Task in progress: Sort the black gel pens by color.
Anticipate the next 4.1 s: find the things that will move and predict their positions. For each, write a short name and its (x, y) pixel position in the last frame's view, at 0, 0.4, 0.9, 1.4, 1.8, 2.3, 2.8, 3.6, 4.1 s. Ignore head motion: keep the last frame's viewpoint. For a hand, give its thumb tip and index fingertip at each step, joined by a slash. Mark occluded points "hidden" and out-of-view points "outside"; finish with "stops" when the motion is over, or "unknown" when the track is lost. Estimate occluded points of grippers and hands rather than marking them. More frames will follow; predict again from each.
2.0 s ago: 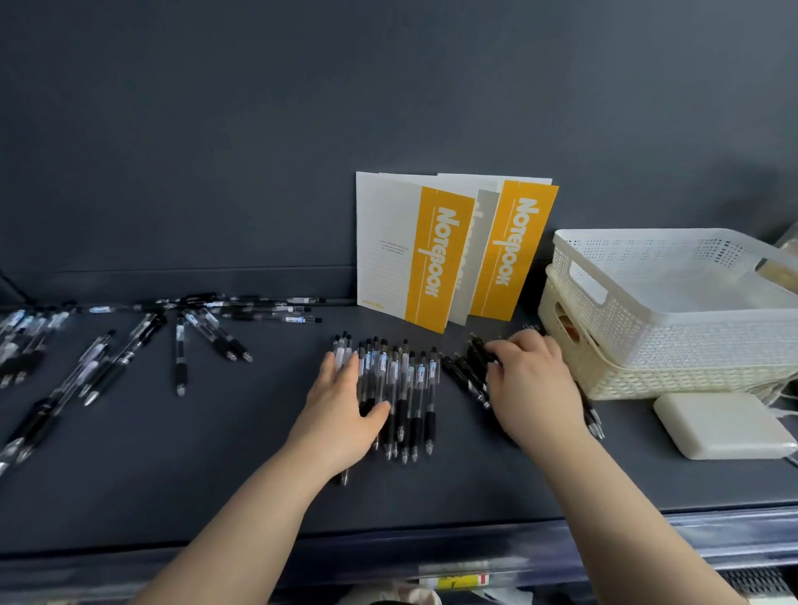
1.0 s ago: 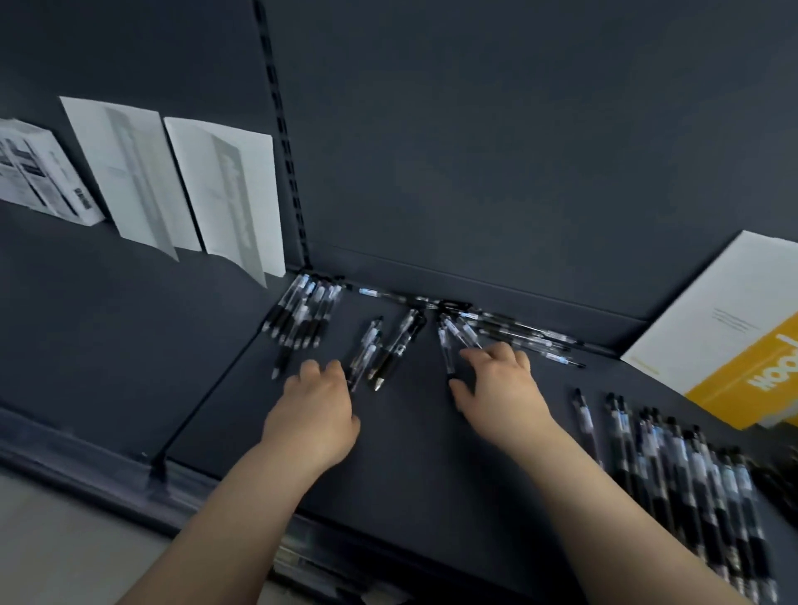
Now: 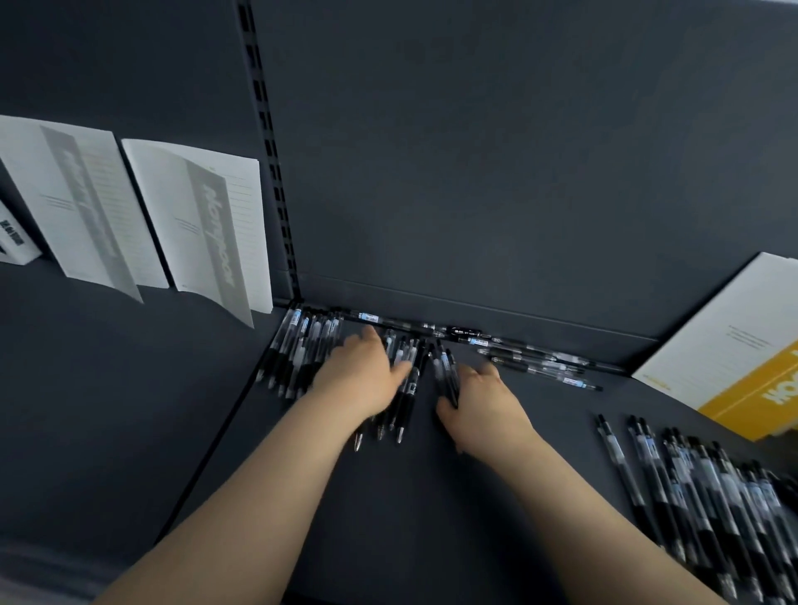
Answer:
bunch of mixed gel pens: (389, 389) (420, 388) (542, 469) (684, 510) (747, 531) (704, 519) (718, 504) (692, 502) hidden
small bunch of clear gel pens: (448, 380) (466, 391) (630, 451) (704, 509) hidden hidden hidden hidden hidden
left hand: (406, 359)/(366, 318) (423, 403)/(411, 376) (533, 448)/(538, 430) (629, 480)/(647, 465) (664, 489)/(699, 484) (647, 481)/(666, 467) (677, 480)/(692, 464) (663, 466)/(593, 401) (788, 528)/(695, 426)
right hand: (442, 394)/(455, 381) (466, 419)/(474, 420) (603, 460)/(590, 450) (704, 494)/(680, 446) (682, 509)/(672, 471) (708, 486)/(704, 436) (686, 481)/(666, 458) (788, 479)/outside outside

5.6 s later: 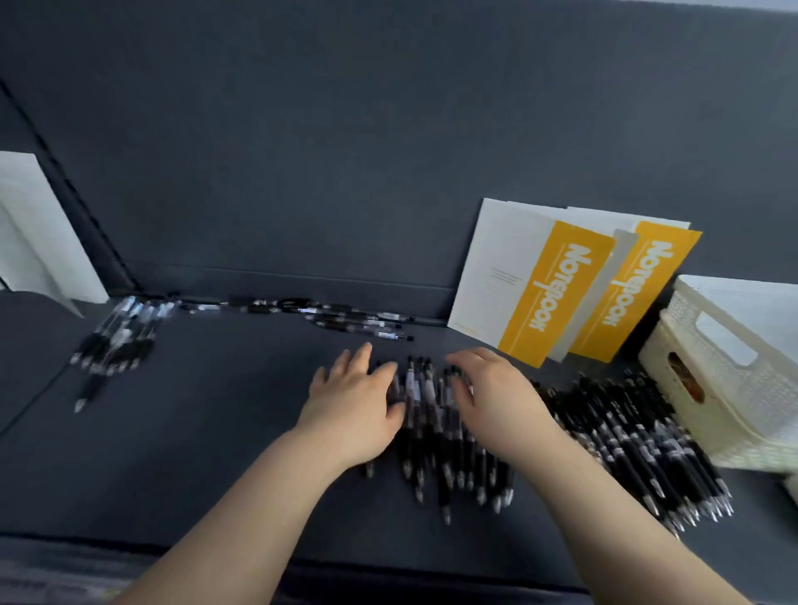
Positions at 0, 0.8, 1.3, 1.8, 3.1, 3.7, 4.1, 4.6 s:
few black and clear gel pens: (256, 306) (225, 305) (266, 307) (189, 365) (201, 383) (195, 388) (212, 403) (203, 385)
handful of clear gel pens: (359, 321) (327, 321) (310, 356) (262, 335) (238, 416) (251, 363) (275, 335) (243, 383)
left hand: (405, 395)/(395, 350) (237, 328)/(257, 287) (239, 314)/(249, 317) (210, 323)/(219, 334) (220, 348)/(230, 349) (205, 335)/(205, 349) (232, 351)/(231, 360) (249, 380)/(243, 361)
right hand: (454, 372)/(442, 350) (348, 344)/(349, 315) (327, 359)/(315, 339) (248, 370)/(242, 356) (220, 398)/(211, 411) (186, 395)/(207, 331) (246, 327)/(244, 355) (224, 396)/(214, 399)

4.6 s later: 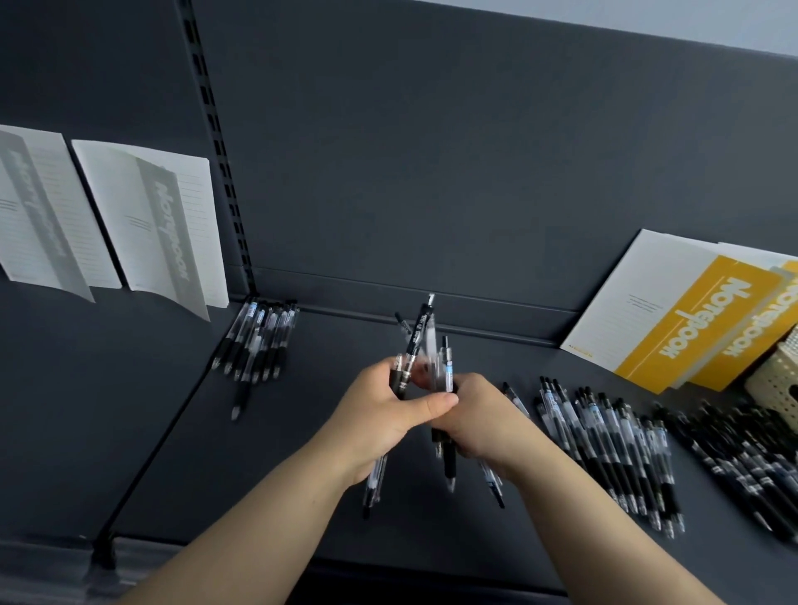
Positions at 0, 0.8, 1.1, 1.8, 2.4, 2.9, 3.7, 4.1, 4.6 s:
few black and clear gel pens: (394, 399) (385, 411) (398, 411) (505, 435) (532, 434) (624, 461) (706, 435) (627, 442) hidden
handful of clear gel pens: (444, 399) (415, 418) (440, 408) (550, 420) (602, 434) hidden hidden hidden hidden
left hand: (455, 398)/(445, 378) (417, 388)/(422, 385) (437, 379)/(439, 378) (540, 399)/(550, 417) (534, 374)/(562, 392) (610, 386)/(639, 392) (674, 371)/(711, 401) (562, 373)/(562, 370) (466, 391)/(449, 363)
right hand: (416, 411)/(409, 414) (494, 338)/(472, 377) (437, 394)/(436, 389) (533, 441)/(549, 423) (590, 427)/(588, 417) (630, 436)/(623, 422) (713, 466)/(703, 439) (642, 433)/(620, 424) (538, 424)/(513, 419)

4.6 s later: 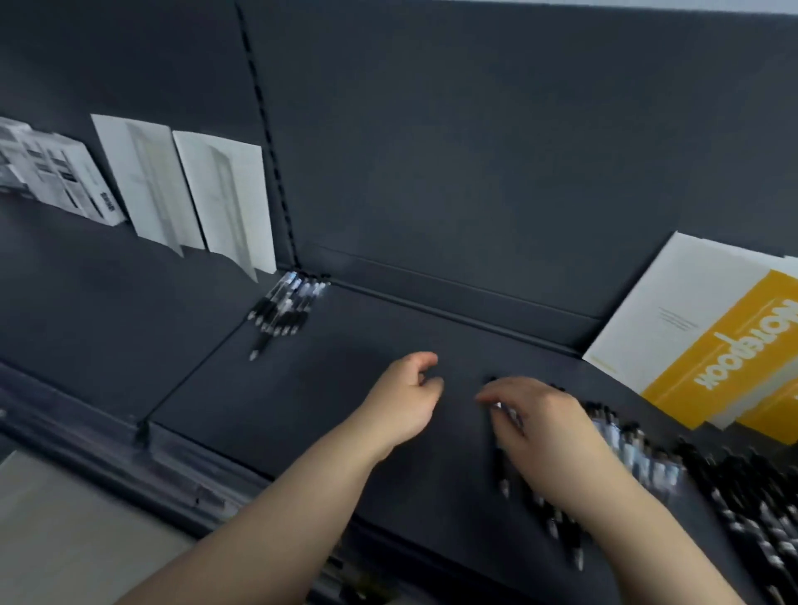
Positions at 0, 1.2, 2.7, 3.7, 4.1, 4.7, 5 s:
pile of clear gel pens: (611, 449) (611, 449) (582, 459) (524, 427) (546, 441) (579, 452) (579, 452)
pile of black gel pens: (754, 511) (754, 511) (754, 511) (754, 511) (754, 511) (763, 527) (766, 536)
bunch of clear gel pens: (288, 306) (419, 380) (541, 450) hidden hidden hidden hidden
left hand: (439, 372)/(435, 345) (400, 416)/(418, 395) (565, 421)/(515, 370) (511, 406)/(466, 358) (533, 412)/(494, 346) (779, 537)/(710, 460) (795, 519)/(719, 447)
right hand: (497, 415)/(473, 405) (387, 349)/(386, 356) (601, 454)/(640, 417) (531, 424)/(565, 388) (567, 442)/(593, 403) outside outside

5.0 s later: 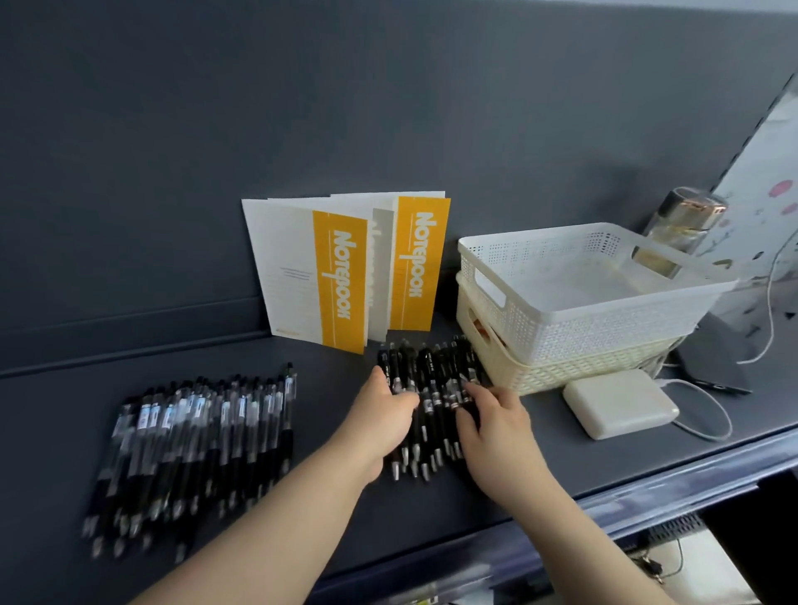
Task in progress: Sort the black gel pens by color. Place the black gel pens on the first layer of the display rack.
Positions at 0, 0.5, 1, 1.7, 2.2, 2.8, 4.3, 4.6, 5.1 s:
bunch of black gel pens: hidden hidden (377, 408) (349, 407) outside hidden hidden hidden hidden
bunch of black gel pens: hidden hidden (453, 384) (444, 354) (58, 535) hidden hidden hidden hidden
left hand: (413, 390)/(374, 360) (417, 390)/(368, 347) (390, 385)/(365, 361) (363, 377)/(365, 369) (8, 556)/outside unknown
right hand: (461, 406)/(465, 376) (443, 393)/(463, 345) (459, 386)/(457, 328) (420, 347)/(416, 342) (18, 490)/outside unknown

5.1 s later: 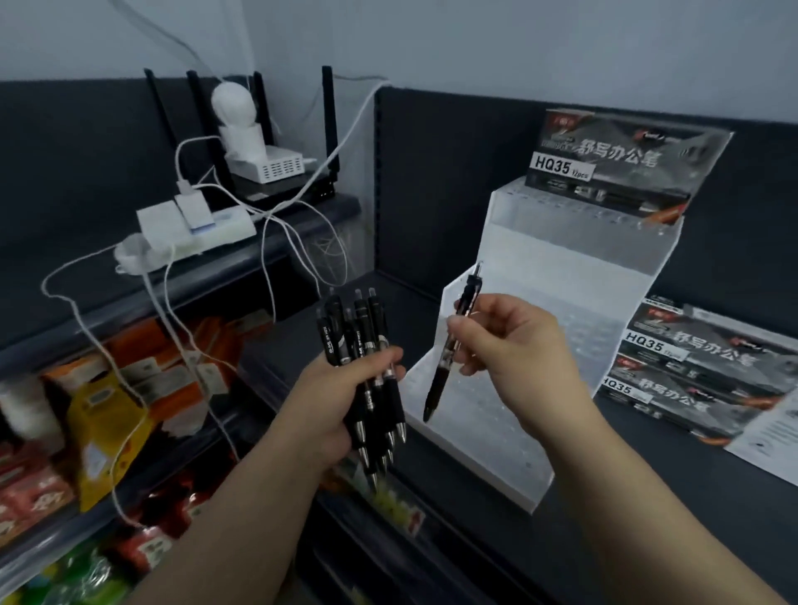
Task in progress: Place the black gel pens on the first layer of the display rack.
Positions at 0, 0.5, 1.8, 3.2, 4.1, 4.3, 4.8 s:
bunch of black gel pens: (364, 380) (375, 292) (385, 280) (383, 292) (385, 291) (385, 289) (392, 287)
black gel pen: (451, 346) (473, 193) (451, 221) stops
black gel pen: hidden hidden hidden (491, 244) (494, 245) (471, 229) (471, 229)
left hand: (397, 355)/(397, 346) (403, 277)/(407, 267) (408, 275)/(423, 265) (411, 265)/(415, 268) (412, 273)/(420, 270) (412, 274)/(422, 273) (423, 269)/(427, 268)
right hand: (450, 319)/(450, 318) (488, 188)/(496, 179) (409, 246)/(423, 253) (497, 245)/(500, 257) (493, 248)/(506, 265) (472, 237)/(477, 238) (499, 216)/(485, 217)

